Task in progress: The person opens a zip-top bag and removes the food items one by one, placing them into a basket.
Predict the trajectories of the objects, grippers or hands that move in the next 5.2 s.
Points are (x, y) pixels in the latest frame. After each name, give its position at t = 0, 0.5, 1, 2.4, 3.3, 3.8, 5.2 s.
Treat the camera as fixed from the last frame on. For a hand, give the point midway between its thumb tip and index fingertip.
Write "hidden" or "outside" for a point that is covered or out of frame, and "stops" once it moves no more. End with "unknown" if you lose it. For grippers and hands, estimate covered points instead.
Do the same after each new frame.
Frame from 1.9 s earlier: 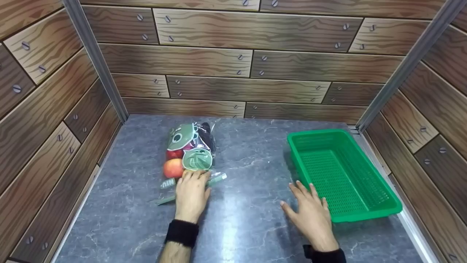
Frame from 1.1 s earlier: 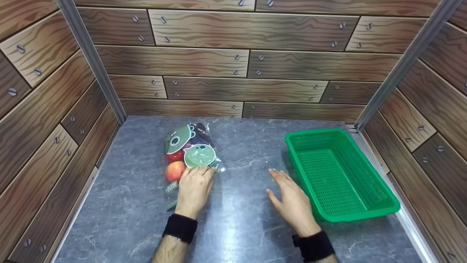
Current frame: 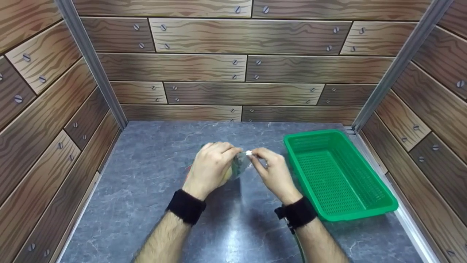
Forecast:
clear zip-top bag with green print: (235, 167) (246, 169) (249, 172) (254, 172) (256, 167) (251, 166) (249, 168)
yellow peach: hidden (236, 170) (239, 167) (246, 168) (256, 157) (254, 155) (250, 162)
left hand: (241, 157) (252, 146) (255, 144) (254, 151) (226, 145) (215, 140) (236, 147)
right hand: (254, 160) (264, 149) (267, 146) (283, 145) (302, 141) (301, 142) (294, 149)

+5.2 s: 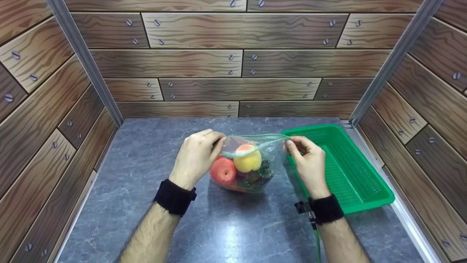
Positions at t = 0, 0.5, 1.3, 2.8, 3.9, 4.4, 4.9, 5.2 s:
clear zip-top bag with green print: (246, 164) (248, 168) (243, 173) (238, 172) (235, 166) (237, 164) (241, 162) (241, 162)
yellow peach: (247, 158) (251, 165) (252, 170) (247, 166) (242, 155) (249, 153) (276, 143) (293, 141)
left hand: (232, 143) (237, 143) (241, 145) (240, 151) (234, 150) stops
right hand: (291, 144) (297, 150) (261, 160) (256, 168) (250, 160) (259, 156) (286, 147) (303, 147)

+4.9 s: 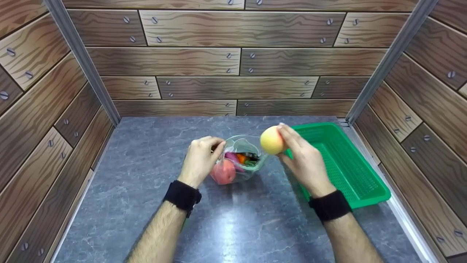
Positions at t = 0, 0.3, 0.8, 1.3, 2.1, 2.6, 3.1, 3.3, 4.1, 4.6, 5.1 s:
yellow peach: (274, 140) (291, 139) (311, 145) (323, 158) (321, 183) (320, 189) (320, 190) (319, 189) (319, 185) stops
right hand: (284, 145) (300, 145) (321, 150) (331, 162) (327, 187) (324, 193) (323, 193) (323, 190) (310, 163) (291, 155) (274, 157)

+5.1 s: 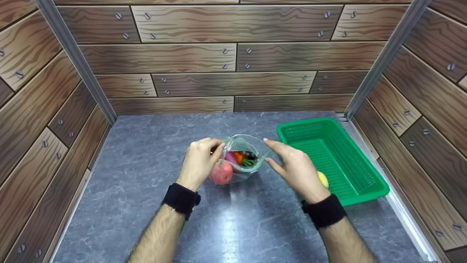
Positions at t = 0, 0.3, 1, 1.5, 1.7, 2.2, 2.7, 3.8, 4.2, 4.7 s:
clear zip-top bag with green print: (238, 159) (237, 160) (236, 162) (236, 161) (235, 161) (235, 165) (235, 166) (224, 177) stops
orange carrot with green stem: (239, 157) (239, 158) (239, 158) (239, 158) (238, 158) (240, 159) (244, 161) hidden hidden (232, 165)
left hand: (232, 148) (232, 148) (234, 152) (237, 149) (238, 150) (238, 152) (242, 158) (237, 163) (234, 162) (232, 155)
right hand: (271, 154) (263, 155) (257, 161) (255, 163) (251, 165) (257, 168) (263, 171) (248, 171) (242, 173) (248, 168)

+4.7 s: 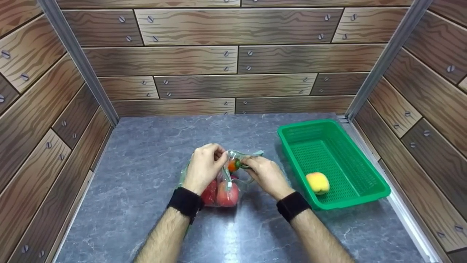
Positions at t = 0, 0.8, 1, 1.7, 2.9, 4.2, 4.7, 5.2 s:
clear zip-top bag with green print: (225, 180) (227, 174) (227, 173) (228, 169) stops
orange carrot with green stem: (233, 166) (246, 158) (247, 157) (256, 151) (302, 138) (324, 158) (323, 166) (320, 170)
left hand: (233, 157) (230, 152) (230, 151) (234, 146) stops
right hand: (249, 169) (271, 162) (273, 162) (287, 156) (331, 149) (346, 165) (346, 177) (342, 191)

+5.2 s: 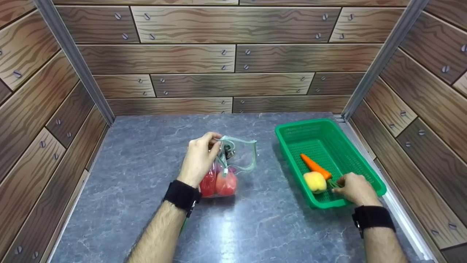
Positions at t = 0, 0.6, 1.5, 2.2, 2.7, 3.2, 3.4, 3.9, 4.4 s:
left hand: (228, 143) (228, 144) (227, 144) (227, 144) (227, 144) (225, 147) (225, 148) (224, 151) (223, 153)
right hand: (339, 190) (331, 174) (297, 156) (271, 155) (258, 158) (244, 163) (242, 165) (239, 169) (238, 172)

